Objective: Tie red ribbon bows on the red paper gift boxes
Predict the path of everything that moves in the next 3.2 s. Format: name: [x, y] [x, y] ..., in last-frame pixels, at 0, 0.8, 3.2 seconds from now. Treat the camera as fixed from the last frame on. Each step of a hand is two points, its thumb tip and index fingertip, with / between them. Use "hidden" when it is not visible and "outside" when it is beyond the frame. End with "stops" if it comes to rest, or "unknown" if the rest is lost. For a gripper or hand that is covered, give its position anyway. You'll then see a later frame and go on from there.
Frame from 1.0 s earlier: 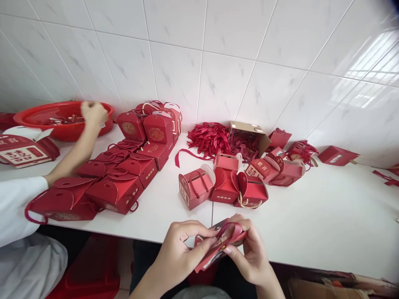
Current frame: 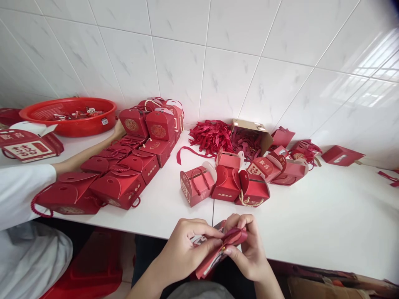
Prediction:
triangular red gift box with picture: [218, 248] [220, 229] [235, 228]
left hand: [221, 239]/[227, 238] [217, 235]/[224, 216] unknown
right hand: [229, 247]/[238, 232] [223, 232]/[231, 230] [257, 225]/[250, 227]

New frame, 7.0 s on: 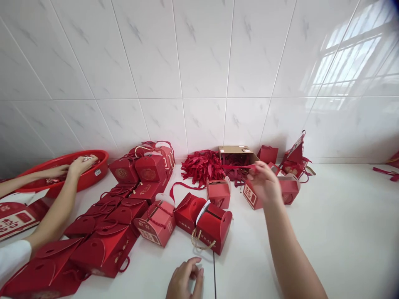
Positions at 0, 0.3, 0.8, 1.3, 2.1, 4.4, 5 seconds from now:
red gift box with gold rope handles: [213, 227] [213, 227] [215, 226] [201, 259] [199, 256] [202, 257] [203, 267]
red satin ribbon: [240, 168] hidden hidden hidden [245, 259] [245, 272] [216, 258]
left hand: [201, 270]/[201, 263] [199, 268]/[199, 261] [202, 221]/[197, 214] [181, 249]/[182, 250] [192, 239]/[184, 233] [189, 241]/[181, 229] [188, 243]/[184, 236]

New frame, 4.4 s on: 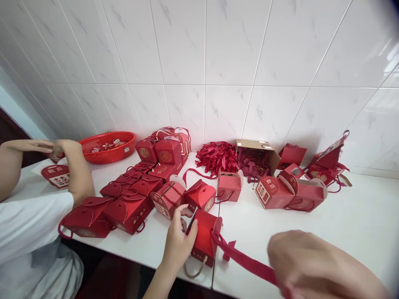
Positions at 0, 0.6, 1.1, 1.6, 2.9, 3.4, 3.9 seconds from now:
red gift box with gold rope handles: [204, 236] [204, 244] [206, 245] [209, 241] stops
red satin ribbon: [243, 259] [217, 241] [218, 241] [211, 231] [211, 229] [210, 227] [208, 226]
left hand: [194, 220]/[188, 208] [193, 221]/[190, 214] [192, 221]/[192, 219] [182, 230]/[177, 240] [186, 244]/[187, 257] [174, 221]/[175, 222] [169, 200]/[165, 197]
right hand: [273, 280]/[272, 295] [204, 220]/[211, 227] [204, 219]/[209, 227] [214, 212]/[214, 216] [239, 246]/[236, 265] [254, 233]/[252, 231] [250, 212]/[245, 207]

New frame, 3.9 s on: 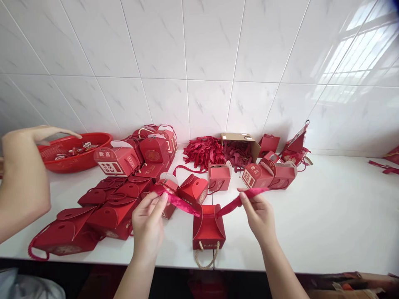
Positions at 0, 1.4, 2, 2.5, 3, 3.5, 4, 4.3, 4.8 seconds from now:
red gift box with gold rope handles: [208, 228] [208, 228] [208, 228] [208, 228] [208, 228] [209, 226] [217, 228] [218, 230] [227, 235]
red satin ribbon: [208, 213] [212, 191] [204, 203] [209, 210] [212, 220] [212, 220] [212, 220] [219, 224] [227, 233]
left hand: [167, 195]/[161, 194] [210, 197]/[210, 199] [201, 193]/[203, 207] [157, 220]/[158, 210] [175, 231]/[175, 227] [200, 218]/[198, 214] [210, 220]/[204, 215] [196, 216]/[194, 222] [208, 234]/[218, 238]
right hand: [242, 194]/[237, 191] [213, 197]/[207, 196] [221, 198]/[207, 201] [261, 205]/[256, 203] [235, 223]/[231, 210] [213, 233]/[213, 204] [222, 238]/[223, 208] [245, 230]/[258, 236] [232, 216]/[235, 227]

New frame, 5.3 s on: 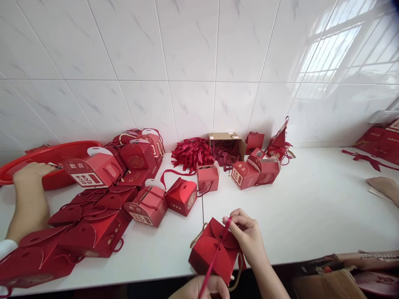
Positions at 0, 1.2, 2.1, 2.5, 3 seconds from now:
red gift box with gold rope handles: [215, 251] [207, 243] [206, 241] [206, 243] [282, 199]
red satin ribbon: [219, 246] [208, 235] [206, 232] [206, 236] [288, 194]
right hand: [224, 217]/[228, 232] [217, 245]/[216, 246] [230, 234]/[230, 229] [225, 256]/[221, 224] [278, 212]/[312, 206]

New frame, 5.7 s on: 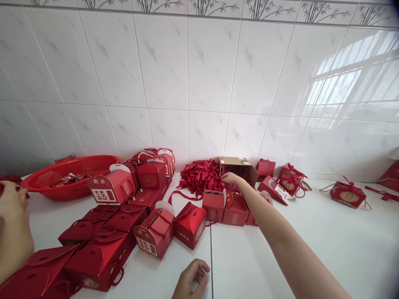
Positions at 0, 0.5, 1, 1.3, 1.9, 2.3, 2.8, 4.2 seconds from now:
red gift box with curved flaps: [190, 225] [190, 225] [190, 225] [192, 223] [199, 239] [204, 260] [204, 267] [211, 279]
red satin ribbon: hidden [235, 145] [236, 216] outside outside outside outside [248, 268]
right hand: [219, 165]/[220, 165] [246, 138]/[248, 131] unknown

